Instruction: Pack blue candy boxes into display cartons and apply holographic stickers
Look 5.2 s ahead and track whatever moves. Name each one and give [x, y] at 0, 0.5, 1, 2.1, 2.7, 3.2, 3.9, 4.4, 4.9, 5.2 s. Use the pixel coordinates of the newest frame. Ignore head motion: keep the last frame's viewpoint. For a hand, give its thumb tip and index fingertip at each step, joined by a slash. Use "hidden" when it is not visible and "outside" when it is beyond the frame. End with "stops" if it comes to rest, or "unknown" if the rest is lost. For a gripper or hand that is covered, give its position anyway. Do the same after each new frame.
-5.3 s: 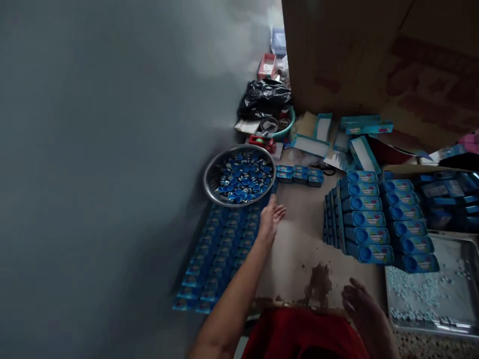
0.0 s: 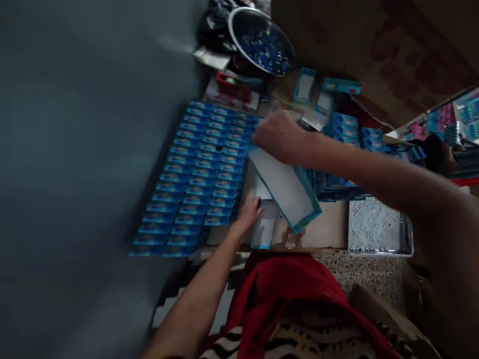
teal display carton: [263, 185] [263, 185] [263, 185] [263, 185] [263, 185] [266, 180] [273, 171] stops
teal display carton: [264, 224] [268, 224] [257, 222] [252, 221] stops
teal display carton: hidden [303, 225] hidden [273, 189] stops
teal display carton: hidden [309, 229] [299, 224] stops
bunch of blue candy boxes: hidden hidden hidden [223, 200] [257, 176] [271, 162] [274, 156] stops
bunch of blue candy boxes: hidden hidden hidden hidden hidden hidden [222, 181] [222, 180] [262, 190] [268, 182]
left hand: [261, 208]/[260, 200] [259, 224]/[257, 217] [256, 225]/[249, 217] [187, 239]/[191, 230] [242, 237]/[249, 229] [268, 197]/[266, 195] [256, 222]/[259, 215] [231, 261]/[238, 254] [244, 240]/[248, 231] [251, 232]/[255, 225]

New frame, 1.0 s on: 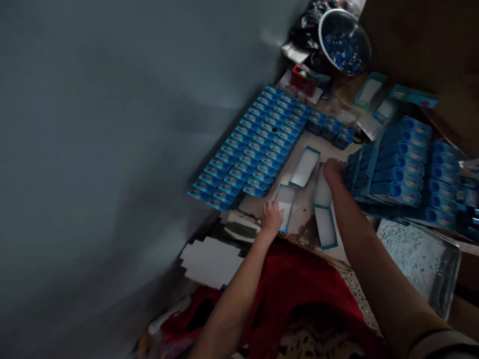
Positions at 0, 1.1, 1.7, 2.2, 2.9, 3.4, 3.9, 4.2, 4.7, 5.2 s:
bunch of blue candy boxes: hidden [264, 178] [299, 165] [314, 158] [318, 153] stops
bunch of blue candy boxes: hidden hidden hidden hidden [269, 161] [269, 160] [299, 180] [306, 175] stops
left hand: [281, 211]/[278, 201] [229, 199]/[234, 193] [268, 216]/[276, 211] [300, 189]/[298, 187] [283, 207]/[287, 203] [252, 233]/[259, 230] [268, 219]/[273, 213] [276, 215]/[281, 210] [270, 198]/[274, 195] [272, 199]/[278, 196]

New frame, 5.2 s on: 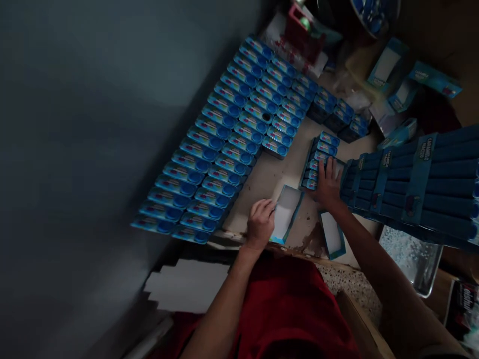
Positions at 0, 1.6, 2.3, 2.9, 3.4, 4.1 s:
teal display carton: [319, 163] hidden [317, 151] stops
teal display carton: [339, 170] hidden [328, 182] [317, 191] [316, 190] [322, 192]
bunch of blue candy boxes: [314, 176] hidden [304, 159] stops
bunch of blue candy boxes: [279, 137] [344, 184] [349, 180] [329, 179] [327, 174] hidden
right hand: [308, 185]/[322, 161] [336, 195]/[368, 166] [340, 190]/[365, 169] [325, 187]/[342, 166] [321, 183]/[336, 162] [281, 123]/[296, 93]

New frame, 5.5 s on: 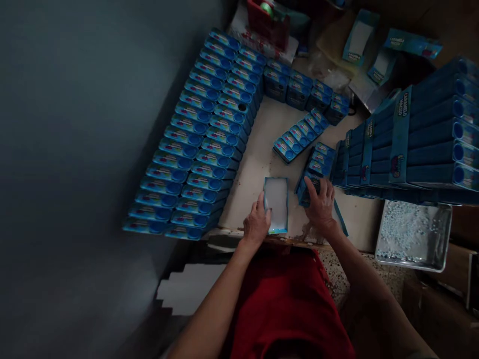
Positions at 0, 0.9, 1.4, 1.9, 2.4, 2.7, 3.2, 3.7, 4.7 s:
teal display carton: [276, 205] [272, 202] [272, 202] [272, 202] [273, 221] [271, 204] [269, 202] [269, 202] [276, 211]
bunch of blue candy boxes: [187, 219] [187, 219] [187, 219] [182, 215] [265, 200] [272, 192] [278, 184] stops
bunch of blue candy boxes: hidden hidden hidden [199, 184] [199, 184] [199, 184] [199, 184] [202, 186] [280, 227]
left hand: [268, 210]/[261, 194] [170, 245]/[172, 238] [184, 218]/[181, 201] [160, 246]/[152, 235] [270, 218]/[265, 207] [266, 211]/[261, 195] [193, 201]/[194, 186] [193, 192]/[200, 183] [270, 244]/[269, 222]
right hand: [309, 199]/[305, 178] [231, 224]/[232, 192] [195, 236]/[191, 209] [179, 226]/[167, 199] [269, 216]/[274, 183] [276, 203]/[272, 175] [220, 203]/[214, 178] [201, 197]/[197, 172] [278, 241]/[271, 229]

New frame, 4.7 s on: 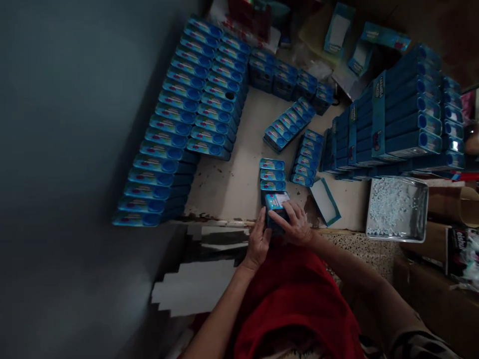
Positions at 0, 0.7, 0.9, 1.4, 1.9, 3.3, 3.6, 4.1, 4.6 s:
teal display carton: [273, 192] [270, 186] [272, 188] [273, 185] [246, 168] stops
teal display carton: [307, 159] [307, 159] [307, 159] [307, 159] [307, 159] [298, 169] [306, 177] [318, 157] [324, 143]
bunch of blue candy boxes: [311, 145] [311, 145] [311, 145] [311, 145] [311, 145] [305, 155] hidden hidden hidden
bunch of blue candy boxes: [303, 172] [303, 172] [303, 172] [303, 172] [303, 172] [290, 183] hidden hidden hidden
bunch of blue candy boxes: [278, 209] [277, 199] [276, 202] [274, 197] [230, 178] [230, 178] [230, 178] hidden hidden
left hand: [269, 227]/[266, 208] [270, 222]/[263, 203] [272, 221]/[264, 203] [269, 201]/[262, 188] [277, 222]/[256, 218] [296, 183]/[286, 187] [292, 180]/[271, 161] [325, 146]/[320, 139] [320, 127]/[324, 116]
right hand: [276, 225]/[269, 213] [277, 220]/[266, 211] [277, 218]/[266, 210] [272, 215]/[266, 190] [303, 183]/[303, 174] [302, 138]/[303, 150] [323, 181]/[317, 183] [320, 170]/[314, 171] [319, 167]/[309, 172]

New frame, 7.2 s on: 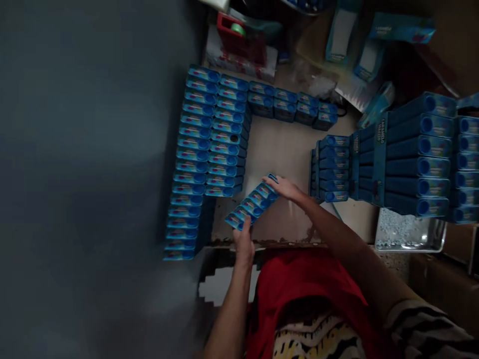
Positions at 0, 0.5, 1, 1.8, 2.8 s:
teal display carton: [252, 203] [307, 202] [349, 165] [353, 168] [353, 168]
teal display carton: [330, 211] [330, 211] [332, 222] [290, 196] [286, 194]
bunch of blue candy boxes: [263, 192] [324, 226] [343, 185] hidden hidden
bunch of blue candy boxes: [239, 215] [286, 177] [355, 144] hidden hidden
bunch of blue candy boxes: [222, 182] [222, 182] [222, 182] [222, 182] [228, 195]
left hand: [249, 216]/[248, 215] [293, 182]/[285, 165] [356, 132]/[343, 112] [232, 242]/[231, 235] [291, 211]/[289, 208]
right hand: [265, 179]/[270, 184] [323, 233]/[316, 228] [342, 220]/[341, 211] [251, 198]/[259, 172] [238, 205]/[221, 175]

